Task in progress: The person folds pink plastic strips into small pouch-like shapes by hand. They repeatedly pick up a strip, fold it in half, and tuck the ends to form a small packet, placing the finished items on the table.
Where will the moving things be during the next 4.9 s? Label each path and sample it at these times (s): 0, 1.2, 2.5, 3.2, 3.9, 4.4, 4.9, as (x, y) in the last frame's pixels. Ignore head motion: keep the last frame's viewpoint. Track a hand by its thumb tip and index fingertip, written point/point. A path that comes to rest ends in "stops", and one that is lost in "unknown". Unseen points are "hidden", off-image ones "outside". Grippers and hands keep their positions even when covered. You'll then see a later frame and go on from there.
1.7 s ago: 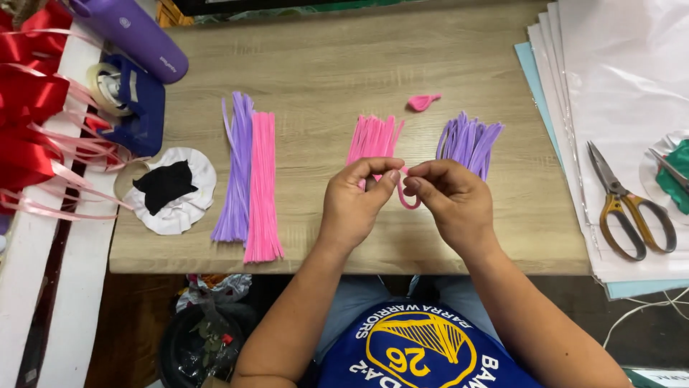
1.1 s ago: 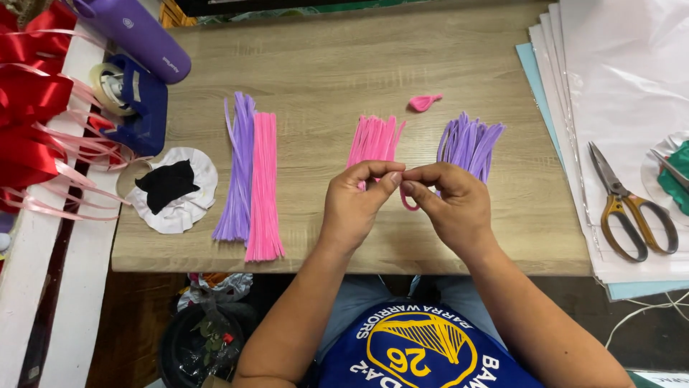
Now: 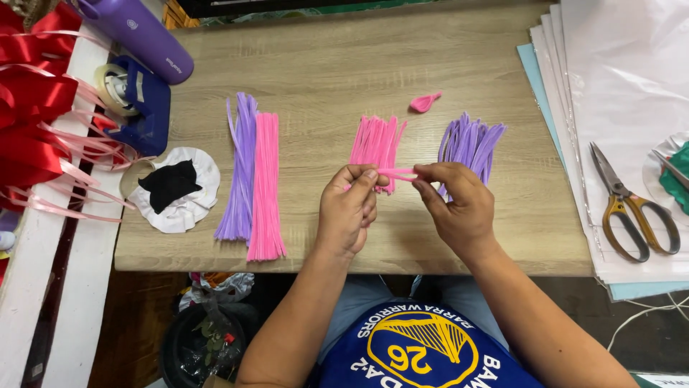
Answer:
pink pipe cleaner bunch, folded: (396, 174) (328, 183) hidden (335, 150) (319, 166) (345, 171) (373, 177)
pink pipe cleaner: hidden hidden (379, 161) (378, 167) (378, 171) (411, 173) (414, 187)
left hand: (374, 172)/(375, 170) (340, 180)/(343, 173) (379, 148)/(368, 141) (358, 130)/(360, 127) (344, 152)/(341, 154) (369, 159)/(370, 161) (413, 173)/(410, 166)
right hand: (415, 178)/(417, 167) (371, 171)/(386, 176) (402, 184)/(401, 187) (398, 201)/(395, 197) (406, 192)/(408, 187) (448, 165)/(460, 165) (413, 182)/(420, 172)

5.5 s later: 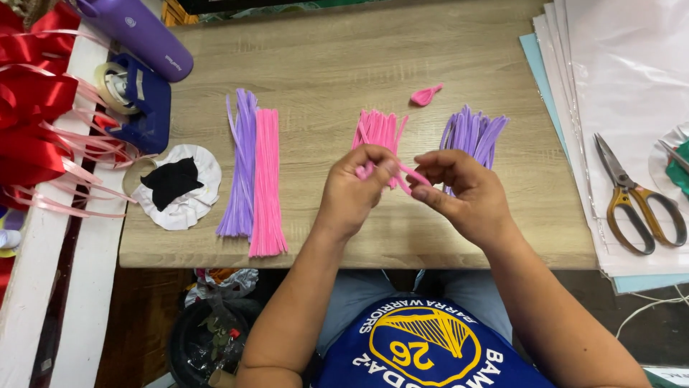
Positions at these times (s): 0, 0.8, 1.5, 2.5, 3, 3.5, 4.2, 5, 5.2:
pink pipe cleaner bunch, folded: (364, 171) (350, 173) (352, 180) (368, 197) (374, 201) (385, 190) (386, 192) (391, 171) (402, 174)
pink pipe cleaner: (412, 177) (396, 168) (394, 165) (400, 163) (440, 185) (409, 192) (401, 193) (407, 193) (412, 189)
left hand: (398, 165)/(398, 158) (375, 154)/(374, 154) (371, 161)/(371, 163) (362, 161)/(375, 156) (380, 172)/(385, 161) (386, 157)/(399, 147) (391, 157)/(406, 148) (404, 171)/(404, 161) (400, 162)/(403, 154)
right hand: (412, 191)/(418, 161) (413, 179)/(419, 163) (409, 174)/(416, 168) (418, 164)/(421, 160) (441, 176)/(446, 166) (412, 188)/(413, 177) (404, 186)/(401, 185) (412, 192)/(423, 194) (404, 201)/(413, 188)

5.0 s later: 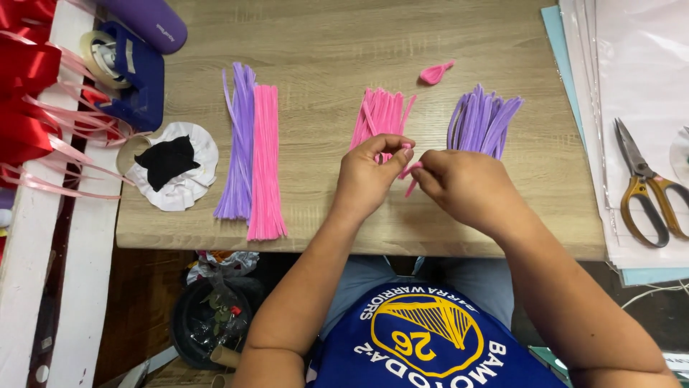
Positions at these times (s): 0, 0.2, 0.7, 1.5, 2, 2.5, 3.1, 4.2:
pink pipe cleaner bunch, folded: (396, 152) (408, 155) (398, 149) (403, 150) (400, 159) (380, 129) (412, 164) (411, 168)
pink pipe cleaner: (412, 176) (418, 171) (411, 163) (411, 172) (403, 170) (395, 167) (440, 149) (430, 149)
left hand: (410, 152)/(411, 141) (406, 142)/(409, 133) (393, 133)/(391, 128) (402, 131)/(399, 117) (393, 148)/(393, 151) (374, 128)/(382, 135) (411, 165)/(411, 159) (411, 172)/(414, 166)
right hand: (418, 174)/(429, 177) (409, 184)/(419, 170) (409, 177)/(410, 174) (409, 180)/(407, 185) (412, 170)/(399, 171) (401, 177)/(405, 173) (425, 152)/(428, 144) (433, 146)/(436, 123)

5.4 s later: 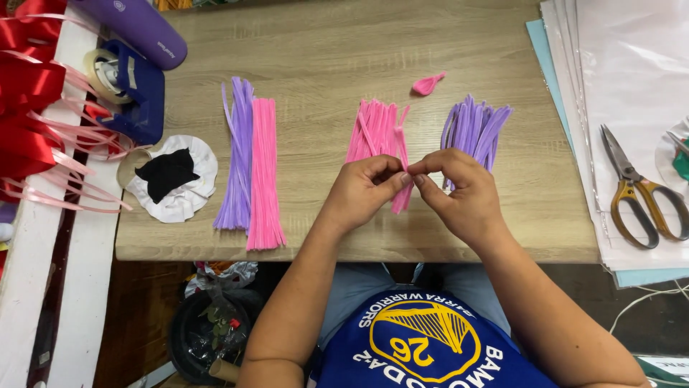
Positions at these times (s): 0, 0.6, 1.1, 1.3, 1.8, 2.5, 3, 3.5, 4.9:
pink pipe cleaner bunch, folded: (405, 178) (416, 175) (414, 176) (415, 177) (413, 180) (423, 186) (424, 177) (422, 186) (421, 177)
left hand: (408, 177)/(406, 178) (413, 182)/(416, 177) (405, 180)/(412, 178) (406, 181)/(412, 181) (405, 180)/(408, 183) (416, 189)/(416, 189) (413, 185)/(411, 179) (411, 189)/(411, 190) (412, 188)/(411, 182)
right hand: (416, 176)/(411, 169) (421, 158)/(421, 157) (423, 161)/(425, 159) (422, 164)/(424, 163) (412, 187)/(417, 174) (418, 194)/(424, 183) (419, 173)/(419, 180) (420, 187)/(421, 174) (418, 187)/(421, 189)

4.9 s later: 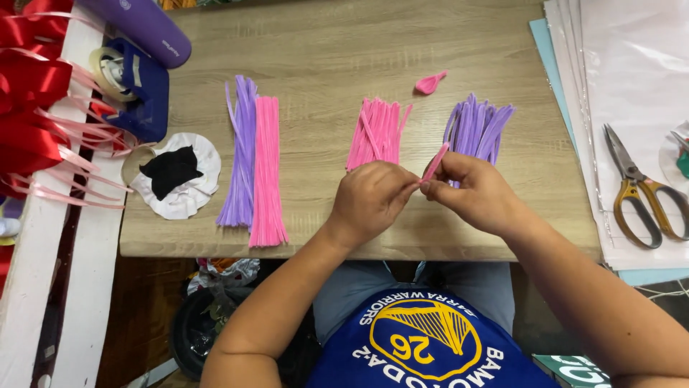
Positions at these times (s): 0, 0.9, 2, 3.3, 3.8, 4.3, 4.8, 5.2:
pink pipe cleaner bunch, folded: (426, 176) (417, 157) (416, 162) (425, 175) (431, 188) (429, 184) (421, 173) (419, 166)
left hand: (417, 187)/(415, 180) (412, 158)/(409, 153) (416, 162)/(411, 158) (417, 166)/(414, 163) (418, 177)/(417, 174) (415, 179)/(415, 173) (409, 158)/(409, 154) (401, 150)/(401, 145)
right hand: (423, 186)/(425, 187) (420, 176)/(418, 156) (432, 159)/(429, 145) (432, 149)/(429, 158) (423, 164)/(422, 167) (432, 164)/(433, 157) (433, 168)/(432, 162) (436, 168)/(430, 164)

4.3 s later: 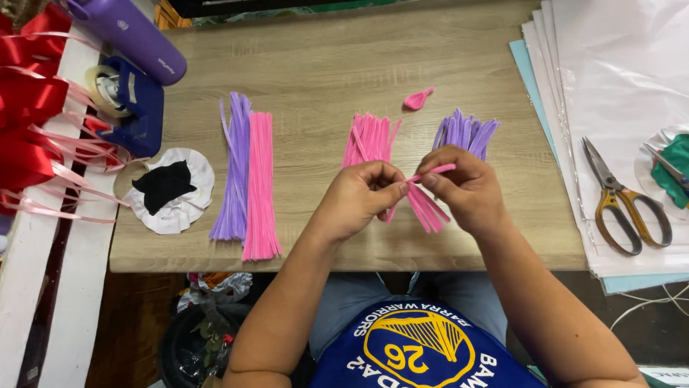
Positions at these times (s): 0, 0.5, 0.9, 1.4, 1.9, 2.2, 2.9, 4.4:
pink pipe cleaner bunch, folded: (420, 195) (413, 185) (411, 178) (412, 185) (407, 181) (406, 179) (403, 176) (401, 169)
left hand: (407, 190)/(407, 185) (400, 171)/(400, 166) (393, 163)/(393, 158) (404, 167)/(407, 157) (402, 165)/(406, 153) (402, 164)/(404, 152) (387, 199)/(431, 183) (384, 182)/(428, 158)
right hand: (423, 176)/(424, 170) (424, 180)/(423, 175) (426, 180)/(420, 176) (424, 180)/(413, 182) (407, 190)/(405, 191) (405, 187)/(400, 194) (416, 189)/(409, 200) (406, 189)/(405, 203)

